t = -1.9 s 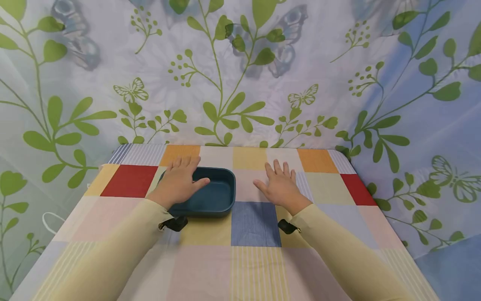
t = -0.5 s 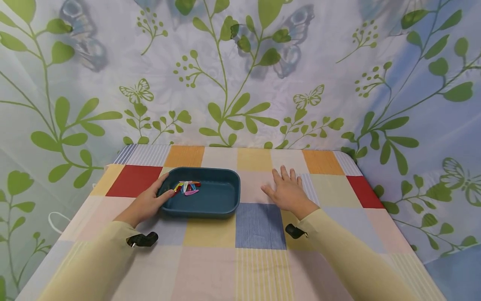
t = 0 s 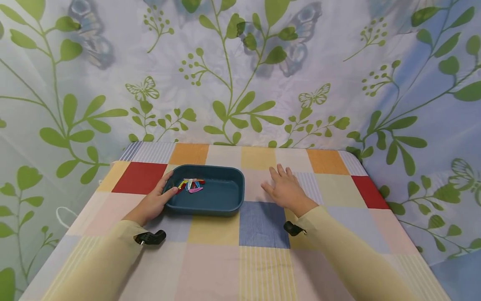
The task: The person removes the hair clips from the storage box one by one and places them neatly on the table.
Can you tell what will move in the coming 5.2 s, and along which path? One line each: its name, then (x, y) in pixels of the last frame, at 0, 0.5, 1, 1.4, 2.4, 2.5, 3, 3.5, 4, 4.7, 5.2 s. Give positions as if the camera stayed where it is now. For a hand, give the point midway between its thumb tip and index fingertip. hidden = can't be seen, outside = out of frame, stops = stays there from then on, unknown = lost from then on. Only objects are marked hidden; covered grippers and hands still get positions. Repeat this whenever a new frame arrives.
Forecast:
pink hair clip: (196, 190) (196, 190) (196, 190) (196, 190) (196, 190) (196, 190) (193, 191) (193, 191) (195, 185) (197, 175) (230, 156)
right hand: (271, 176) (254, 171) (237, 168) (213, 171) (196, 185) (196, 187) (194, 193) (196, 193) (196, 192) (200, 174) (232, 158)

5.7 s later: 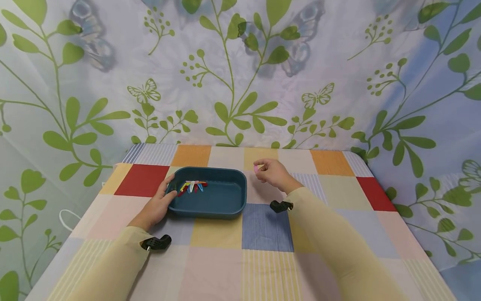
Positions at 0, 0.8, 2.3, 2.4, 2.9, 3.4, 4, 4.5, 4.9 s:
pink hair clip: (256, 169) (259, 179) (259, 182) stops
right hand: (259, 169) (261, 181) (261, 184) (261, 185) (261, 185) (260, 185) (260, 184) (263, 177) (254, 162)

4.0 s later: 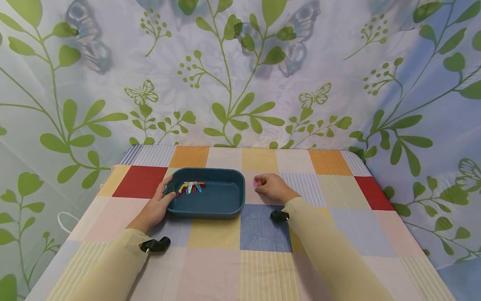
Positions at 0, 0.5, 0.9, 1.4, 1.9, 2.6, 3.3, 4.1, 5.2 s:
right hand: (258, 185) (261, 177) (252, 163) (225, 163) (208, 168) (199, 174) (193, 179) (197, 189) (199, 189)

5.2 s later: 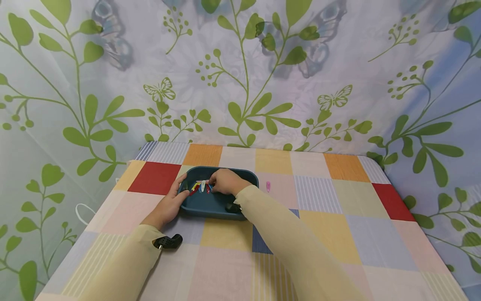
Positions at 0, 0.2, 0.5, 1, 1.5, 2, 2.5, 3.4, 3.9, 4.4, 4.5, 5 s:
light blue hair clip: (210, 188) (210, 188) hidden hidden hidden (208, 189) (209, 190) (216, 172) (256, 159) (275, 170) (276, 175) (275, 182)
right hand: (213, 188) (212, 188) (211, 189) (210, 189) (210, 189) (210, 190) (211, 191) (219, 173) (258, 160) (279, 173) (280, 176) (278, 184)

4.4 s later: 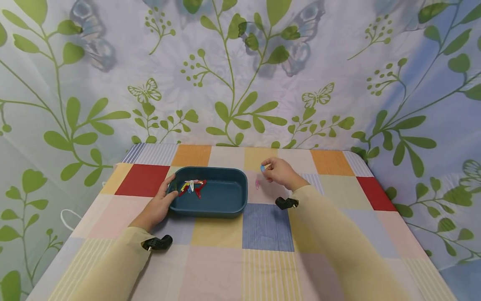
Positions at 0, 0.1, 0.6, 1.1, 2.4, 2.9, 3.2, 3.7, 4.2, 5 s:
light blue hair clip: (262, 168) (264, 172) (263, 179) (262, 181) stops
right hand: (266, 170) (268, 174) (266, 181) (266, 183) (265, 184) (265, 185) (265, 185) (265, 185) (265, 186) (269, 173)

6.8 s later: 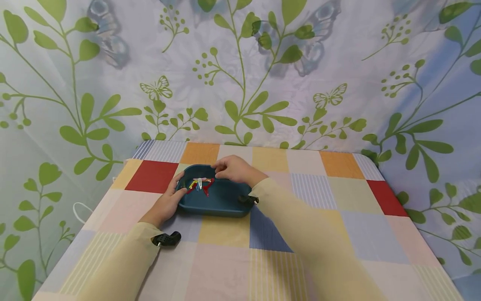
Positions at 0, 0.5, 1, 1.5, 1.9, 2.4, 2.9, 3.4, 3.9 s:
red hair clip: (206, 191) (206, 191) (206, 191) (206, 188) (207, 188) (206, 188) (206, 188) (206, 186) (205, 180)
right hand: (216, 172) (211, 181) (207, 186) (206, 191) (207, 192) (208, 191) (207, 191) (208, 188) (209, 180)

